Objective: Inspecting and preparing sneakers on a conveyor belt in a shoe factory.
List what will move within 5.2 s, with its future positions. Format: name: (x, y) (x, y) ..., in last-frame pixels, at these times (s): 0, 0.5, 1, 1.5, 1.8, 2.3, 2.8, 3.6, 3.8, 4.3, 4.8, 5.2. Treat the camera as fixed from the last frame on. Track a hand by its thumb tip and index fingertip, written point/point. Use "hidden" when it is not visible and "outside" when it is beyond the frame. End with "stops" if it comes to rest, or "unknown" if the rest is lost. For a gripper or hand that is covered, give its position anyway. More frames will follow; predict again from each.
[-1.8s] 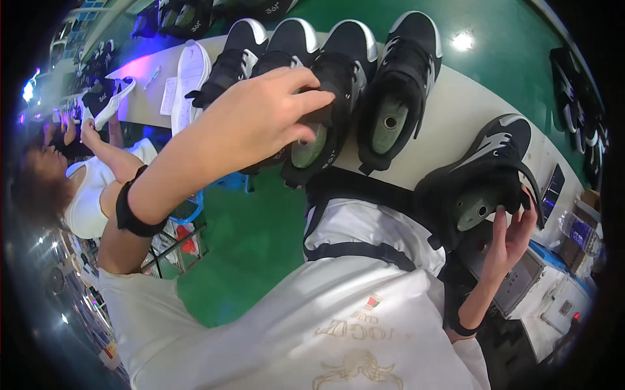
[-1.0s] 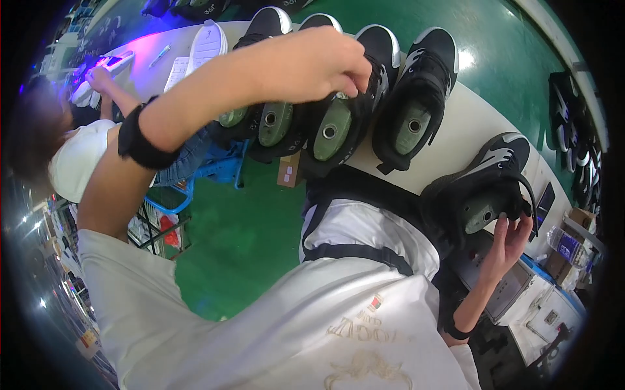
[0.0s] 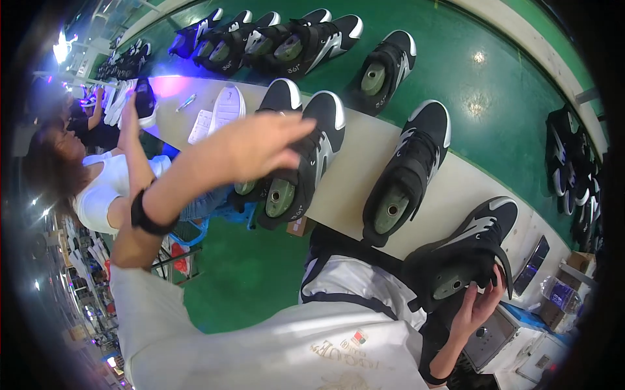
black and silver strap sneaker: (303, 164) (319, 126) (333, 64) stops
black and silver strap sneaker: (273, 107) (273, 107) (273, 107) (273, 107) (273, 107) (273, 107) (270, 131) (320, 35) stops
black and silver strap sneaker: (461, 253) (463, 258) (465, 261) (467, 266) (472, 269) (470, 270) (468, 267) (459, 261) (458, 260) (473, 247) (472, 248) (471, 242)
left hand: (298, 153)/(311, 122) (290, 133)/(329, 121) (309, 51)/(321, 41) (298, 25)/(303, 16) (304, 22)/(301, 20) (290, 32)/(289, 15) (275, 163)/(261, 119) (323, 56)/(324, 38) (370, 193)/(385, 160) (440, 295)/(458, 231) (447, 295)/(467, 233) (448, 289)/(480, 277)
right hand: (475, 283)/(495, 268) (476, 289)/(496, 272) (475, 290)/(493, 276) (479, 297)/(497, 281) (481, 301)/(497, 286) (483, 298)/(501, 283) (480, 297)/(497, 284) (463, 295)/(485, 275) (461, 290)/(484, 266) (474, 274)/(466, 263) (467, 284)/(482, 263) (454, 291)/(466, 280)

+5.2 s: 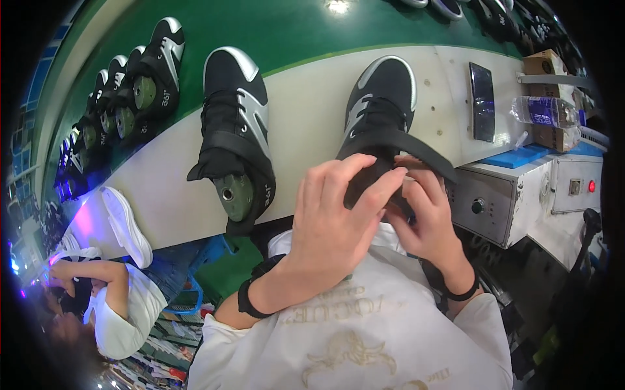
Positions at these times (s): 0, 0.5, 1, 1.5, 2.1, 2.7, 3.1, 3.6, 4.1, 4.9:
black and silver strap sneaker: (234, 138) (234, 138) (234, 138) (239, 123) (158, 195) (153, 206) stops
black and silver strap sneaker: (376, 135) (368, 139) (368, 138) (368, 145) (196, 160) (191, 176) stops
black and silver strap sneaker: hidden hidden hidden outside outside outside outside (330, 177) (318, 181) (306, 186)
left hand: (373, 212)/(395, 180) (369, 201)/(376, 189) (373, 201)/(380, 182) (250, 153)/(206, 119) (177, 224)/(145, 204) (317, 242)/(327, 234) (287, 222)/(290, 212) (318, 208)/(316, 176) (327, 233)/(311, 195) (308, 216)/(312, 211)
right hand: (392, 203)/(391, 185) (433, 158)/(417, 200) (367, 191)/(370, 225) (336, 176)/(341, 159) (167, 208)/(167, 201) outside outside (376, 171)/(329, 158) (348, 190)/(316, 173) (334, 150)/(304, 134)

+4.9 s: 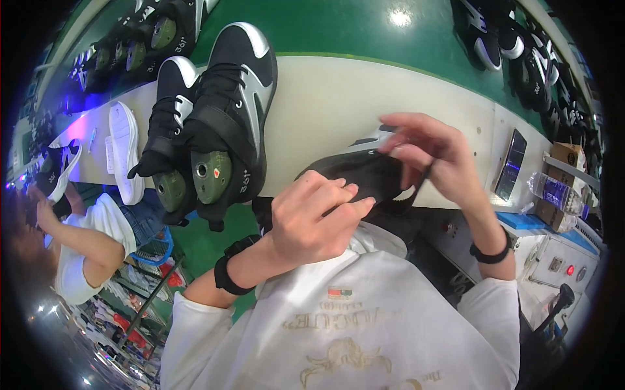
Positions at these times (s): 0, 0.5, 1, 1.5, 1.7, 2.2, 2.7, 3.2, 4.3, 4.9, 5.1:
black and silver strap sneaker: (231, 119) (231, 119) (231, 119) (231, 119) (231, 119) (232, 116) outside outside stops
black and silver strap sneaker: (361, 175) (381, 165) (370, 172) (361, 180) (367, 181) (364, 182) (374, 171) (222, 53) (215, 11) stops
black and silver strap sneaker: (480, 34) (480, 34) (480, 34) (480, 34) (480, 34) (480, 34) (480, 34) (442, 13) (371, 163) (375, 157) (369, 161)
left hand: (350, 205)/(361, 202) (343, 211)/(351, 182) (348, 214)/(350, 195) (359, 213)/(352, 201) (358, 216)/(351, 199) (343, 222)/(359, 174) (338, 223)/(342, 166) (193, 100)/(178, 82) (337, 170)/(348, 138) (315, 156)/(316, 143) (331, 233)/(339, 217)
right hand: (402, 153)/(380, 126) (377, 161)/(292, 122) (466, 225)/(436, 193) (331, 171)/(342, 163) (309, 147)/(316, 134) (201, 77)/(203, 57) outside (447, 16)/(470, 20) (407, 170)/(375, 124) (394, 187)/(366, 148) (394, 193)/(366, 146)

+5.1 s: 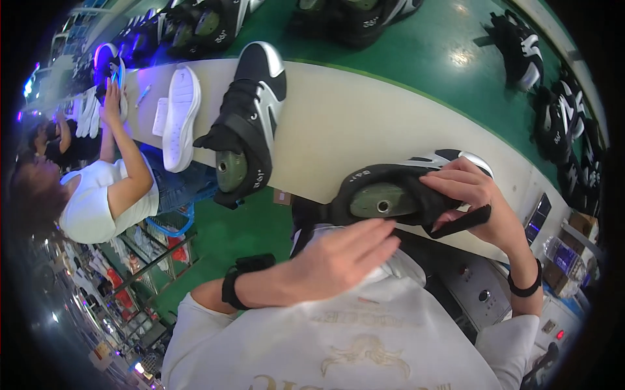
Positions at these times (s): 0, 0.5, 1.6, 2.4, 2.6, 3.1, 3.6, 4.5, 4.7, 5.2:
black and silver strap sneaker: (410, 193) (413, 192) (411, 195) (434, 38) (362, 13) stops
black and silver strap sneaker: (518, 51) (518, 51) (518, 51) (509, 35) (509, 37) (496, 165) (440, 200) (421, 189) (426, 179) (431, 172)
left hand: (375, 251)/(387, 238) (398, 238)/(408, 205) (395, 208)/(398, 201) (438, 43)/(433, 31) (440, 76)/(447, 77) (416, 214)/(420, 138) (397, 196)/(409, 177) (390, 229)/(402, 199) (413, 229)/(425, 192) (404, 208)/(405, 194)
right hand: (437, 227)/(426, 181) (419, 223)/(419, 188) (404, 168)/(419, 165) (483, 54)/(504, 62) (490, 59)/(508, 63) (516, 131)/(510, 125) (449, 197)/(438, 179) (426, 221)/(428, 181) (423, 211)/(428, 182) (464, 238)/(464, 226)

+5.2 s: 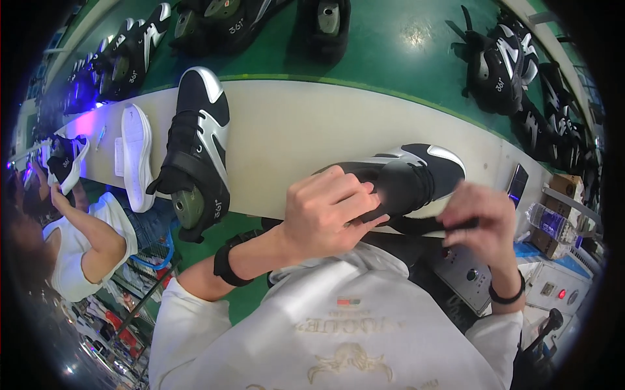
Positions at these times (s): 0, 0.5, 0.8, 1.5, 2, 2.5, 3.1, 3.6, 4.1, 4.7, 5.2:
black and silver strap sneaker: (196, 154) (196, 154) (196, 154) (196, 154) (196, 151) (323, 126) (334, 112) (330, 101) (268, 12) stops
black and silver strap sneaker: (391, 185) (399, 182) (376, 195) (349, 183) (310, 190) (372, 209) (377, 210) (379, 202) (358, 155) (263, 134) (225, 155)
black and silver strap sneaker: (493, 70) (493, 70) (493, 70) (493, 70) (493, 70) (493, 70) (493, 70) (493, 70) (493, 70) (468, 50) (478, 43)
left hand: (373, 213)/(371, 201) (369, 207)/(367, 190) (365, 219)/(362, 203) (330, 237)/(328, 184) (200, 198)/(170, 162) (319, 195)/(291, 132) (361, 103)/(346, 98) (335, 159)/(330, 104) (335, 120)/(317, 64) (248, 207)/(224, 160) (226, 214)/(192, 183)
right hand: (438, 237)/(437, 226) (344, 153)/(357, 145) (362, 131)/(364, 131) (367, 231)/(365, 169) (294, 243)/(292, 205) (356, 267)/(356, 237) (352, 269)/(355, 236) (345, 271)/(347, 239) (310, 220)/(320, 169) (431, 22)/(450, 13) (476, 4)/(477, 8)

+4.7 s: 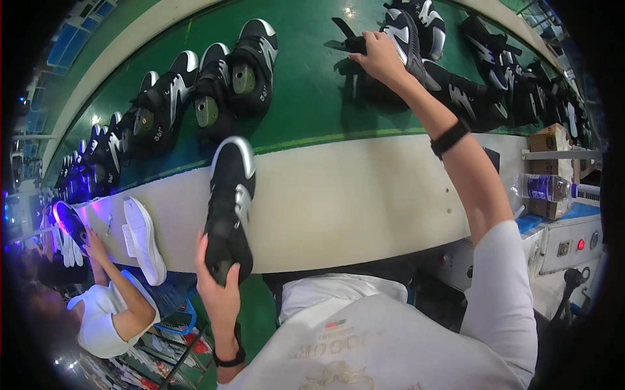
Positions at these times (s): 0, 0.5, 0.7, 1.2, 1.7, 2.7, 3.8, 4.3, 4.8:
black and silver strap sneaker: (228, 210) (207, 232) (208, 232) (205, 237) stops
black and silver strap sneaker: (393, 60) (396, 49) (381, 50) (333, 225) (340, 236) (312, 249) (341, 217) (313, 240) (302, 248)
left hand: (234, 269)/(204, 237) (220, 277)/(187, 258) (222, 277)/(189, 257) (325, 258)/(285, 205) (334, 230)/(330, 208) (296, 205)/(291, 204) (305, 266)/(310, 248) (286, 218)/(287, 205) (316, 298)/(321, 281)
right hand: (349, 51)/(364, 32) (377, 12)/(383, 15) (408, 1)/(402, 5) (354, 180)/(362, 174) (377, 212)/(364, 196) (362, 257)/(329, 220) (375, 185)/(378, 167) (350, 257)/(319, 218) (346, 245)/(316, 214)

